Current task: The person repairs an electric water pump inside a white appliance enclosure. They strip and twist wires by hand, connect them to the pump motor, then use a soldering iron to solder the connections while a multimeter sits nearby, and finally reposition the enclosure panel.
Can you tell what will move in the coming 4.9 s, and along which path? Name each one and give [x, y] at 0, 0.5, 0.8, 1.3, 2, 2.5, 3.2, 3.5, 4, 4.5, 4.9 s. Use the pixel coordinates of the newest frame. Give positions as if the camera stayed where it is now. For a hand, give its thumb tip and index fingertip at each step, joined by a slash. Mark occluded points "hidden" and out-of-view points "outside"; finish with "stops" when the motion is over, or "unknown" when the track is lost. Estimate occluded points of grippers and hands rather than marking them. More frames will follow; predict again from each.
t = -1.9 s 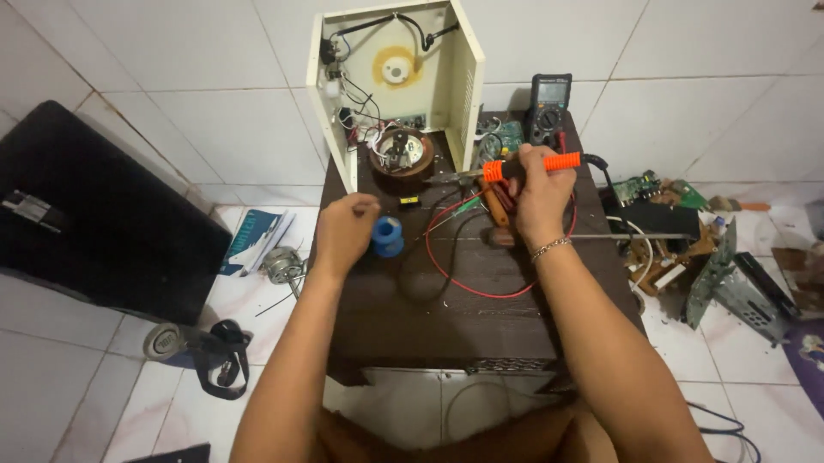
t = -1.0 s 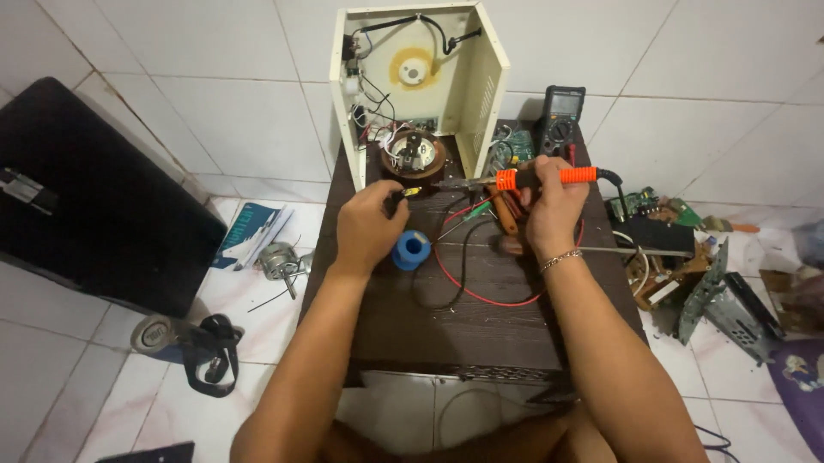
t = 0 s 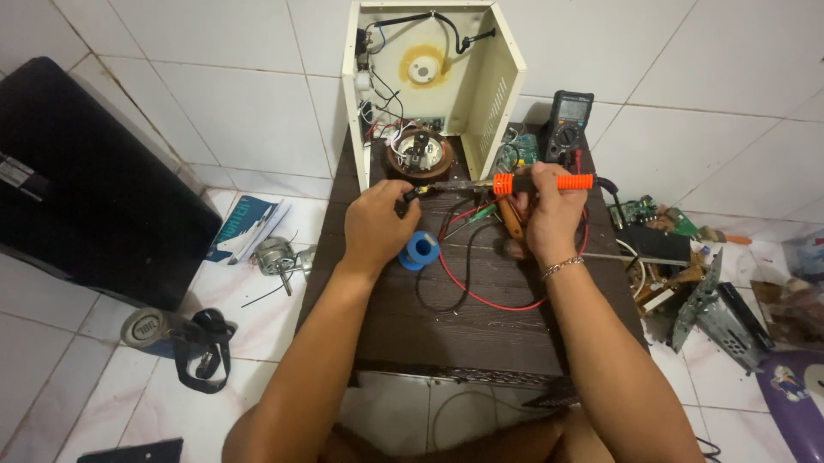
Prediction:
orange and black soldering iron: [523, 184] [519, 184] [518, 184] [517, 185] [516, 184] [517, 183] [537, 176] [535, 176] stops
small black and yellow component: [408, 197] [408, 195] [410, 195] [411, 195] [412, 195] [410, 192] [417, 185] stops
left hand: [415, 202]/[410, 191] [415, 202]/[409, 191] [415, 202]/[410, 192] [416, 202]/[411, 193] [416, 202]/[412, 193] [413, 200]/[408, 193] [408, 184]/[414, 185] stops
right hand: [540, 165]/[528, 176] [536, 165]/[523, 177] [533, 167]/[522, 176] [531, 166]/[517, 175] [527, 166]/[516, 176] [531, 165]/[520, 174] [568, 157]/[539, 165] [565, 156]/[536, 166] [558, 157]/[532, 165] stops

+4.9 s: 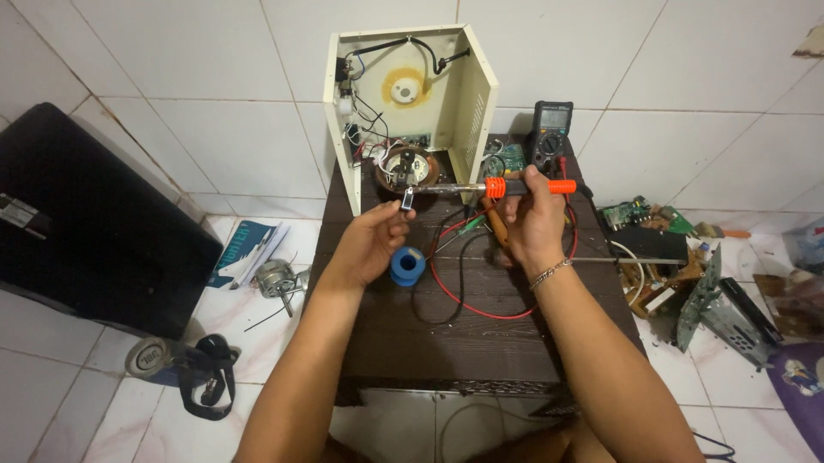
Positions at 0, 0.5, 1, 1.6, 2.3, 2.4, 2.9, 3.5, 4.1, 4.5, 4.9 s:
orange and black soldering iron: [512, 188] [510, 188] [522, 188] [516, 192] outside outside [823, 346] [706, 326] [624, 312] stops
small black and yellow component: [407, 201] [407, 201] [396, 207] [397, 206] [393, 215] [386, 212] [402, 215] [385, 217] [365, 198] [302, 171] hidden
white metal appliance enclosure: [408, 112] [408, 112] [408, 112] [408, 112] [408, 112] [408, 112] [408, 112] [408, 112] [408, 112] [408, 112] [383, 113]
left hand: [399, 201]/[391, 209] [398, 201]/[390, 208] [389, 202]/[385, 205] [390, 201]/[386, 205] [390, 228]/[387, 210] [383, 225]/[381, 207] [398, 223]/[395, 208] [382, 229]/[377, 211] [367, 207]/[357, 195] [300, 173]/[291, 158] [303, 129]/[293, 112]
right hand: [536, 168]/[512, 177] [535, 170]/[511, 179] [552, 166]/[525, 174] [542, 170]/[516, 179] [781, 200]/[748, 207] outside [752, 344]/[743, 355] [670, 333]/[658, 340] [690, 298]/[681, 304] [462, 180]/[474, 153] [444, 192]/[462, 143]

